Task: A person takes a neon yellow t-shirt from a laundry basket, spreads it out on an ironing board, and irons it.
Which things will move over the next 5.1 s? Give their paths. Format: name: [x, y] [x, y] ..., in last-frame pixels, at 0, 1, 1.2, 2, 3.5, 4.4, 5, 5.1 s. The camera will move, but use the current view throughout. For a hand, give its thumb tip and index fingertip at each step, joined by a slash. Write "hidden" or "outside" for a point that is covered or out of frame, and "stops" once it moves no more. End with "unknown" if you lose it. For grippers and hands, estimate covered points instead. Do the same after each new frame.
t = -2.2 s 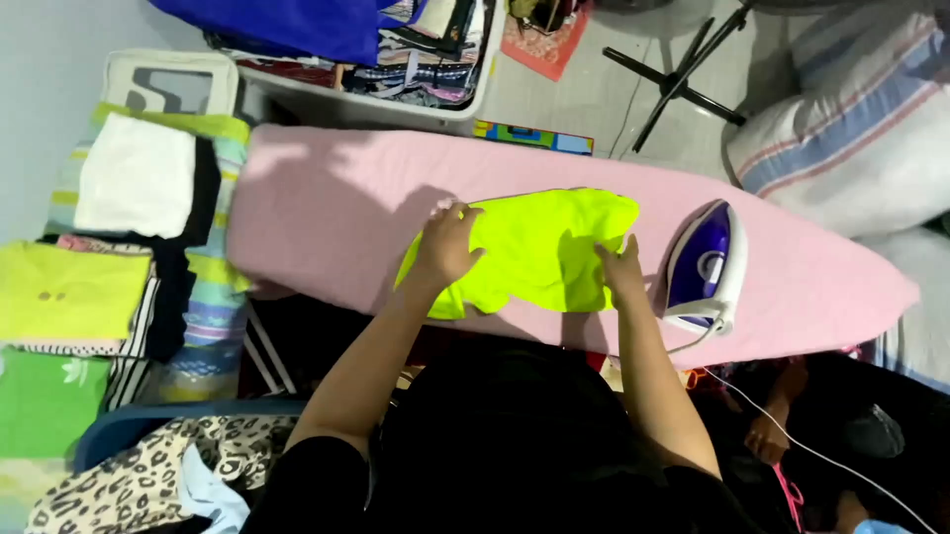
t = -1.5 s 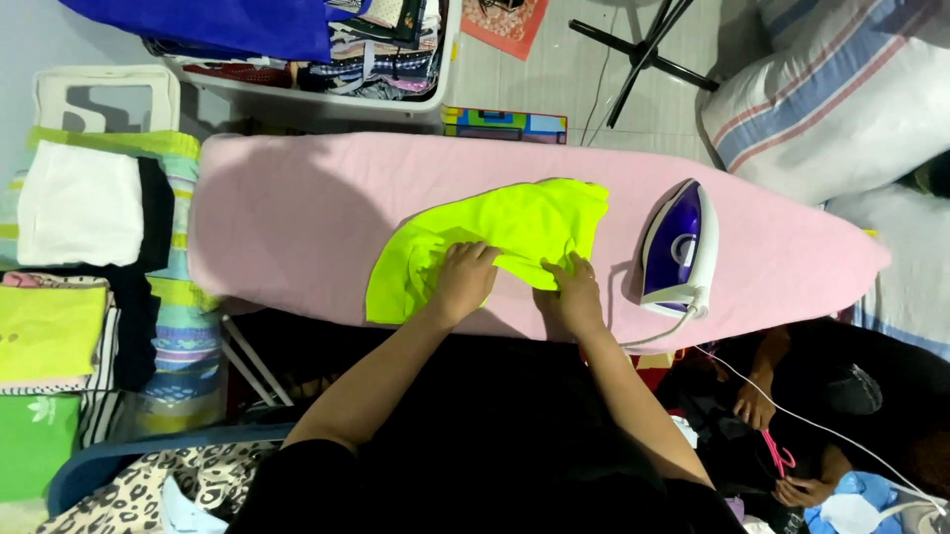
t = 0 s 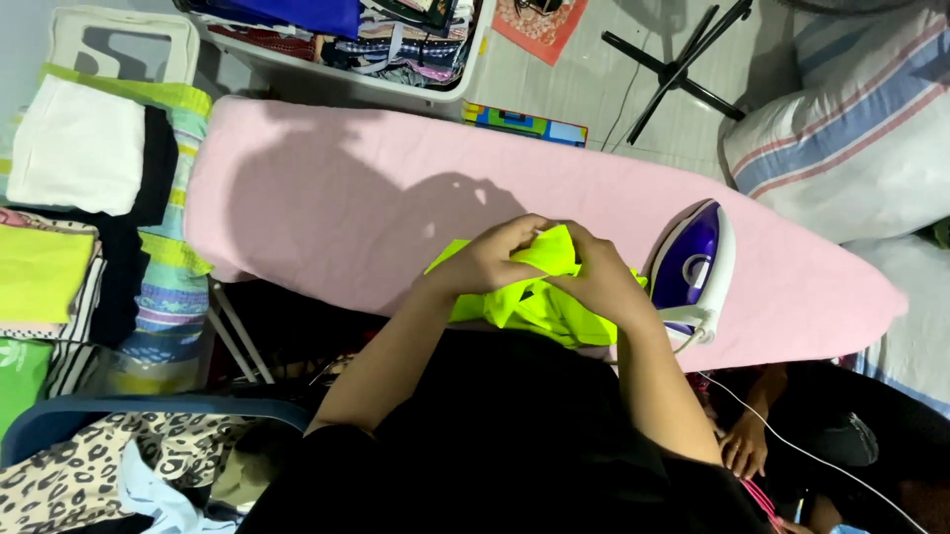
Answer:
neon yellow t-shirt: [534, 289] [557, 255] [555, 248] [539, 280] [524, 264] [530, 298] [536, 238] [536, 234]
left hand: [546, 271]/[563, 230] [496, 212]/[502, 191] [485, 218]/[492, 187] [513, 271]/[525, 226] [467, 217]/[471, 210] [536, 266]/[554, 275] [397, 170]/[421, 199] [409, 166]/[421, 185]
right hand: [536, 275]/[548, 221] [651, 216]/[646, 215] [639, 216]/[649, 213] [579, 250]/[573, 249] [621, 244]/[613, 239] [528, 272]/[533, 221] [631, 228]/[663, 250] [635, 236]/[664, 238]

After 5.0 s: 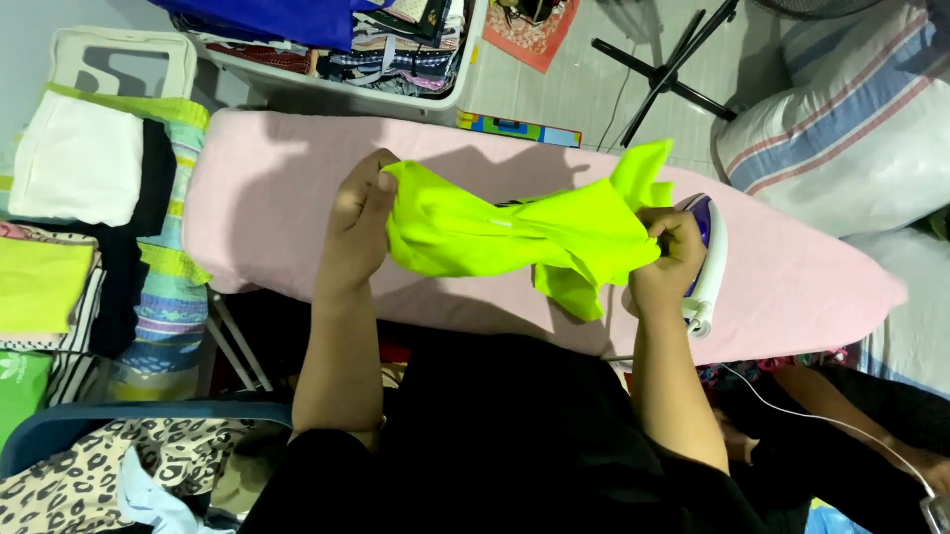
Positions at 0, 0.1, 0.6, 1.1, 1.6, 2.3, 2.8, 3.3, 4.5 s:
neon yellow t-shirt: [527, 230] [527, 227] [510, 288] [469, 281] [492, 244] [518, 234] [508, 233] [518, 228] [492, 216]
left hand: [387, 165]/[411, 194] [399, 161]/[411, 181] [492, 308]/[485, 245] [434, 238]/[427, 230] [426, 187]/[421, 176] [480, 236]/[470, 200] [439, 198]/[442, 184] [512, 251]/[495, 241] [536, 257]/[531, 235]
right hand: [621, 218]/[653, 239] [627, 227]/[654, 228] [563, 293]/[576, 268] [506, 284]/[490, 290] [563, 250]/[563, 241] [619, 239]/[624, 236] [609, 246]/[613, 245] [615, 222]/[598, 219] [543, 252]/[531, 256]

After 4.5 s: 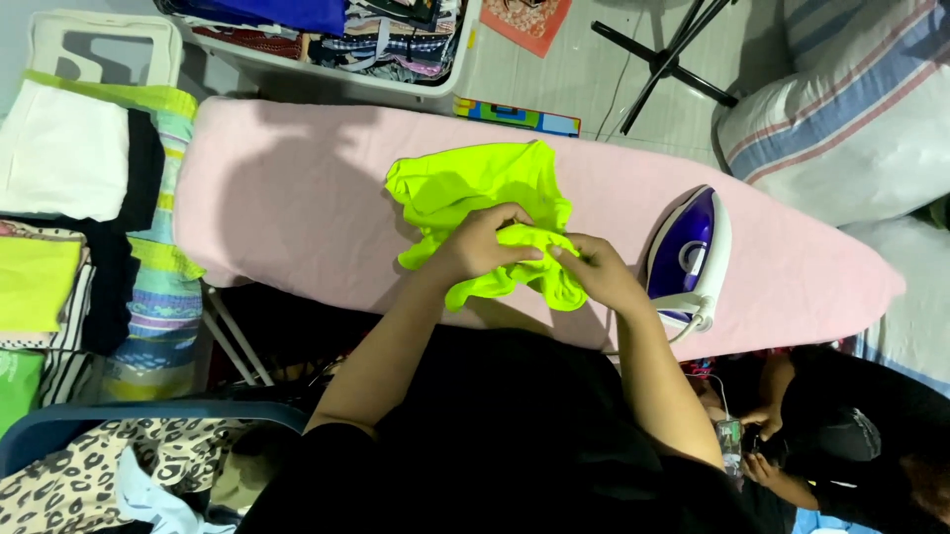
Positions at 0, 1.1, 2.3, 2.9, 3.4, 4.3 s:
neon yellow t-shirt: [493, 211] [529, 248] [526, 250] [520, 254] [520, 249] [469, 223]
left hand: [539, 253]/[533, 230] [486, 213]/[481, 231] [529, 246]/[535, 244] [550, 244]/[553, 238] [555, 256]/[562, 222] [348, 154]/[349, 153]
right hand: [545, 247]/[533, 251] [600, 262]/[596, 233] [574, 248]/[568, 243] [561, 252]/[570, 233] [576, 240]/[580, 239] [577, 248]/[582, 222]

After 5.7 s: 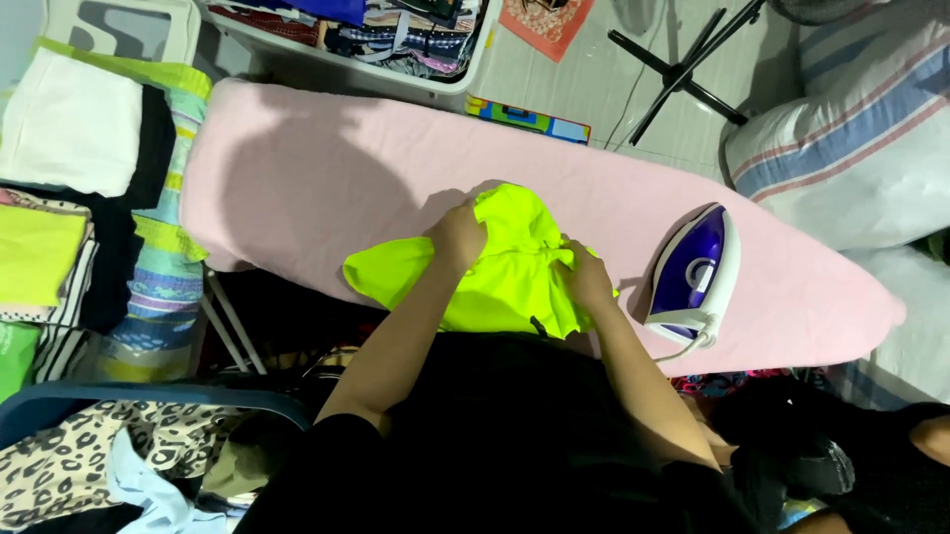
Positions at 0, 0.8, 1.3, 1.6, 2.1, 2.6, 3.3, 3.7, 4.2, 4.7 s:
neon yellow t-shirt: [497, 270] [525, 202] [519, 218] [523, 219] [510, 209] [563, 99] [507, 257] [508, 253] [502, 240] [552, 117]
left hand: [481, 223]/[471, 204] [341, 139]/[356, 127] [330, 167]/[328, 175] [417, 219]/[412, 184] [413, 175]/[413, 150] [412, 50]/[414, 2] [379, 202]/[376, 208] [432, 211]/[433, 202] [426, 180]/[425, 174] [422, 89]/[428, 73]
right hand: [552, 263]/[558, 250] [669, 269]/[673, 249] [580, 301]/[589, 299] [570, 263]/[624, 227] [589, 260]/[599, 249] [711, 150]/[734, 105] [591, 301]/[599, 265] [584, 254]/[640, 233] [615, 248]/[621, 233] [686, 172]/[704, 145]

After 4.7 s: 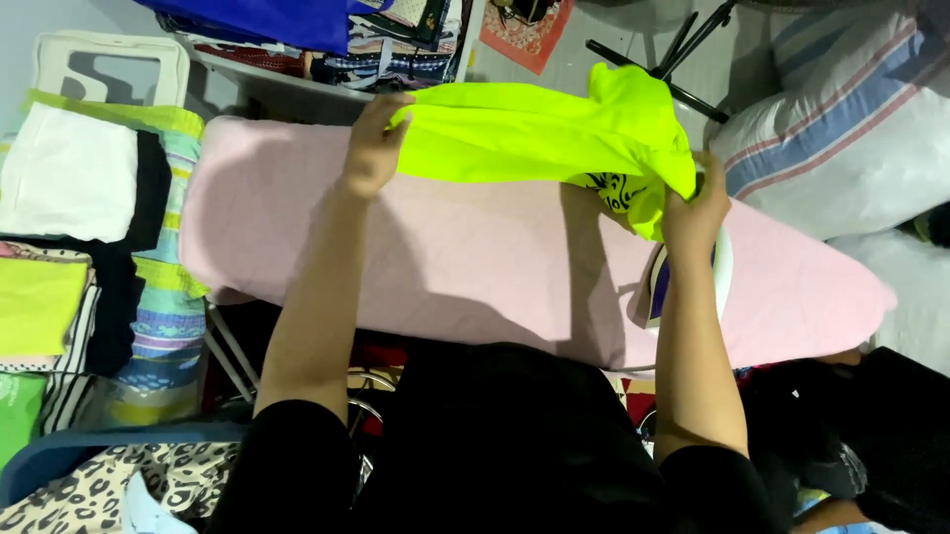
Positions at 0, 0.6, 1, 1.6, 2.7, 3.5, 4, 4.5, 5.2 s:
neon yellow t-shirt: [542, 136] [503, 224] [501, 237] [496, 244] [495, 257] [491, 262] stops
left hand: [413, 118]/[418, 103] [344, 260]/[347, 264] [352, 308]/[353, 298] [364, 258]/[337, 238] [341, 323]/[331, 310] [347, 269]/[333, 270] [362, 208]/[339, 198] [358, 178]/[332, 164] [346, 184]/[327, 183]
right hand: [676, 180]/[692, 153] [610, 336]/[593, 312] [576, 356]/[567, 333] [608, 289]/[615, 269] [605, 375]/[607, 376] [585, 317]/[592, 305] [616, 259]/[621, 247] [616, 262]/[635, 252] [574, 290]/[586, 259]

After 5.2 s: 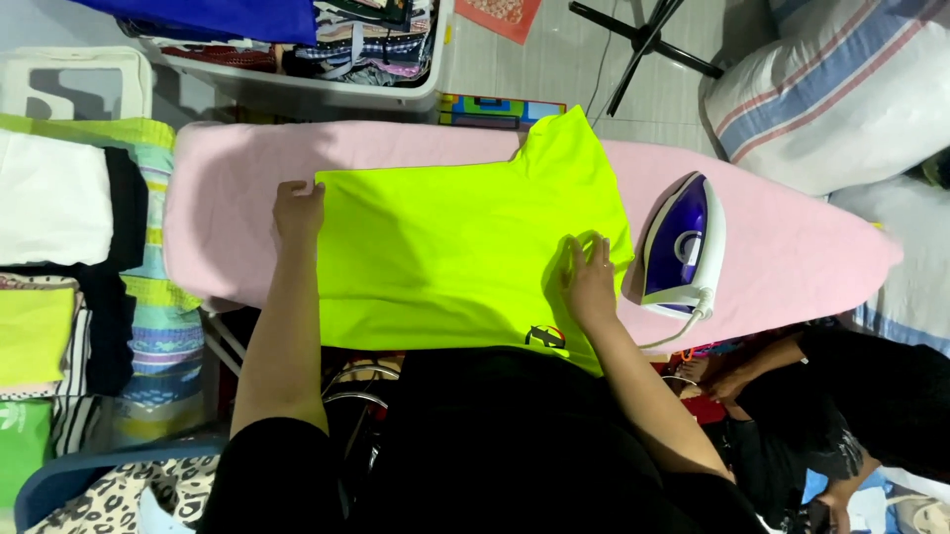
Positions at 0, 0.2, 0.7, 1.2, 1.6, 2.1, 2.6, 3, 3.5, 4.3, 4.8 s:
left hand: [324, 184]/[305, 185] [327, 230]/[316, 234] [329, 282]/[310, 274] [340, 296]/[327, 285] [322, 308]/[312, 303] [476, 244]/[478, 208] [395, 222]/[381, 186] [384, 185]/[385, 169] [347, 183]/[353, 169] [468, 208]/[459, 180] [377, 196]/[354, 160]
right hand: [565, 273]/[575, 240] [562, 270]/[580, 238] [557, 268]/[580, 235] [516, 325]/[510, 280] [533, 327]/[528, 276] [542, 278]/[562, 243] [542, 277]/[564, 241] [544, 278]/[568, 242] [545, 276]/[568, 240] [549, 182]/[565, 156] [570, 180]/[589, 148]

